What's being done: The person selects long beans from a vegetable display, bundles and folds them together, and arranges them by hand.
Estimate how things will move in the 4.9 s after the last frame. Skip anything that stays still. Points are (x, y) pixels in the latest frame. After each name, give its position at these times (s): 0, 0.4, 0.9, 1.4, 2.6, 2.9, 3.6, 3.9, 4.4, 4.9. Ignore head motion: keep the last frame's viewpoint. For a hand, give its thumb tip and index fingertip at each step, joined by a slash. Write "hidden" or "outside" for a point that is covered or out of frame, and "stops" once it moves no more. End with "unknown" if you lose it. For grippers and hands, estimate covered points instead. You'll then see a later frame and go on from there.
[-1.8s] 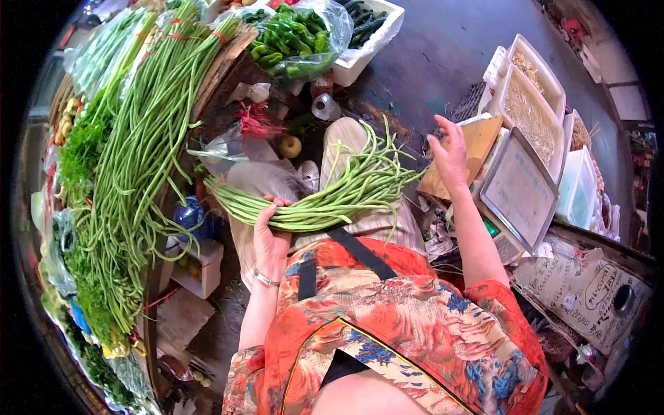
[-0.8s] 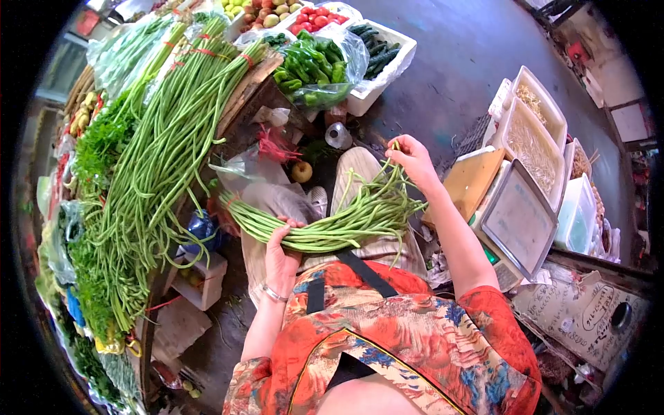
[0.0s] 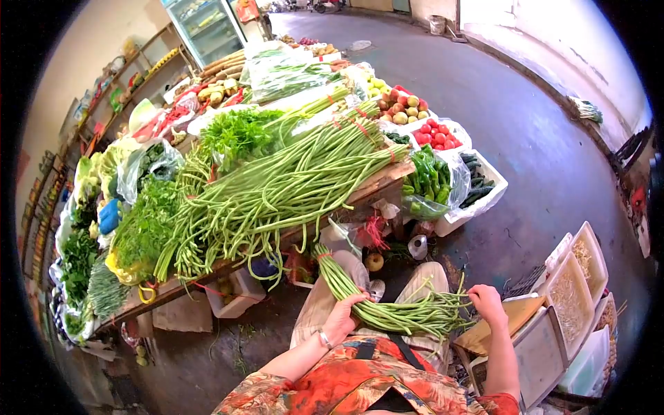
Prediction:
bundle of long green beans with red tie: (380, 314) (381, 315) (377, 314) (380, 314) (136, 164) (169, 120) (242, 152) (254, 144) stops
left hand: (363, 302)/(364, 291) (363, 296)/(365, 294) (362, 296)/(364, 293) (363, 295)/(363, 290) (110, 95)/(115, 87) (210, 96)/(208, 82) (295, 132)/(291, 106) (315, 129)/(319, 112) (325, 135)/(317, 132) (321, 122)/(315, 121)
right hand: (472, 294)/(472, 292) (473, 294)/(471, 294) (473, 288)/(469, 289) (450, 297)/(454, 282) (401, 300)/(397, 296) (389, 302)/(387, 297) (382, 289)/(379, 285) (384, 287)/(381, 283) (388, 286)/(385, 281) (392, 286)/(387, 280)

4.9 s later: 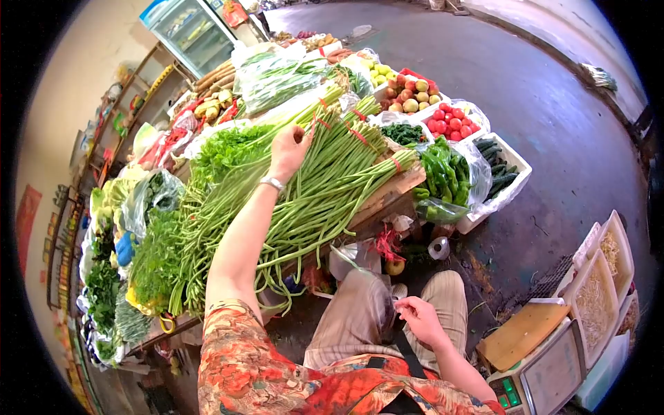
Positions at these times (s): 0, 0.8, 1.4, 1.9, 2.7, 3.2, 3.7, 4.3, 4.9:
bundle of long green beans with red tie: (280, 185) (280, 185) (278, 189) (278, 170) (148, 149) (357, 37) (537, 273) (479, 298) (433, 289)
left hand: (310, 137)/(303, 137) (354, 162)/(334, 128) (350, 156)/(335, 145) (291, 113)/(284, 109) unknown
right hand: (403, 311)/(398, 305) (404, 309)/(400, 303) (407, 308)/(401, 303) (409, 307)/(404, 302) (412, 306)/(405, 301) (441, 298)/(436, 291) (505, 286)/(543, 269) (471, 309)/(477, 295) (440, 329)/(456, 319)

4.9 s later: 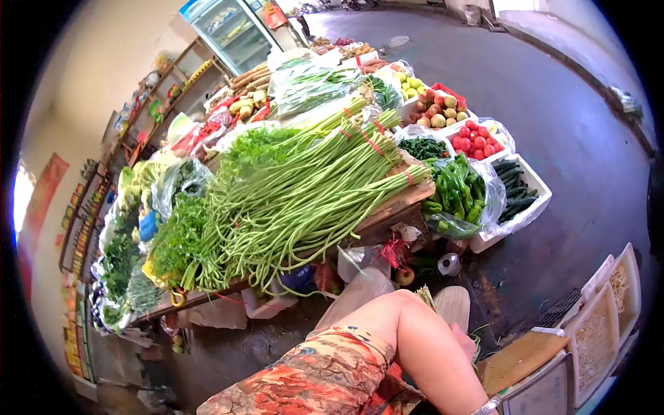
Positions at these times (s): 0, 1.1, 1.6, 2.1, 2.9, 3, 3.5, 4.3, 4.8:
bundle of long green beans with red tie: (427, 299) hidden hidden (426, 308) (431, 328) stops

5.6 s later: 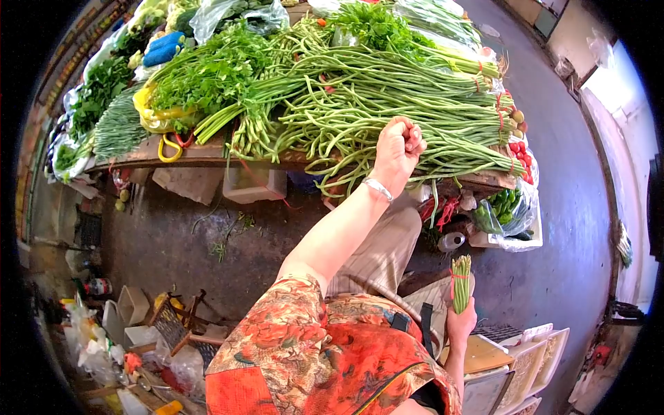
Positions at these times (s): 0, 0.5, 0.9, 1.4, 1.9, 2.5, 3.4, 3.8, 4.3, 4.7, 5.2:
left hand: (411, 123)/(409, 124) (401, 148)/(404, 145) (350, 151)/(349, 149) (351, 146)/(351, 147) (346, 147)/(351, 149) (317, 160)/(320, 160) (318, 162)/(318, 162) (297, 149)/(299, 150) (293, 187)/(295, 183) (305, 192)/(310, 187) (313, 192)/(315, 192)

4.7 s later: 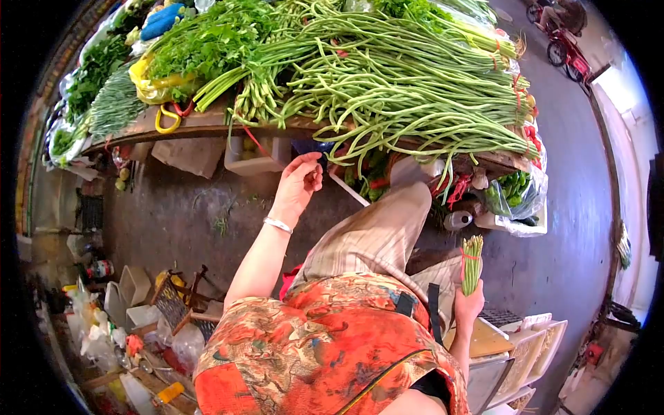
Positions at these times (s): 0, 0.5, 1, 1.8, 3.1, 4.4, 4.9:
left hand: (313, 161)/(318, 156) (322, 162)/(324, 162) (356, 191)/(356, 186) (364, 191)/(371, 193) (357, 195)/(362, 199) (314, 211)/(310, 202) (359, 215)/(360, 209)

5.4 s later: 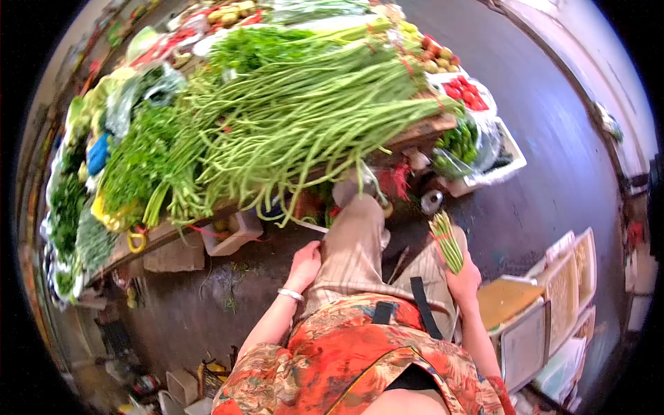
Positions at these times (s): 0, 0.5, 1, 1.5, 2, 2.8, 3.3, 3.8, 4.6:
bundle of long green beans with red tie: (453, 259) (453, 259) (455, 259) (437, 274) (396, 271) (391, 272) (411, 275) stops
left hand: (317, 248)/(319, 241) (356, 251)/(360, 233) (336, 233)/(343, 224) (409, 289)/(415, 257) (348, 256)/(351, 246) (359, 276)/(360, 275) (436, 273)/(430, 267) (429, 291)/(433, 262) (432, 281)/(434, 260)
right hand: (450, 265)/(458, 260) (451, 267)/(461, 260) (452, 267)/(462, 261) (433, 282)/(437, 265) (400, 283)/(403, 260) (407, 276)/(408, 267) (440, 291)/(444, 277) (451, 279)/(460, 271) (457, 278)/(460, 276)

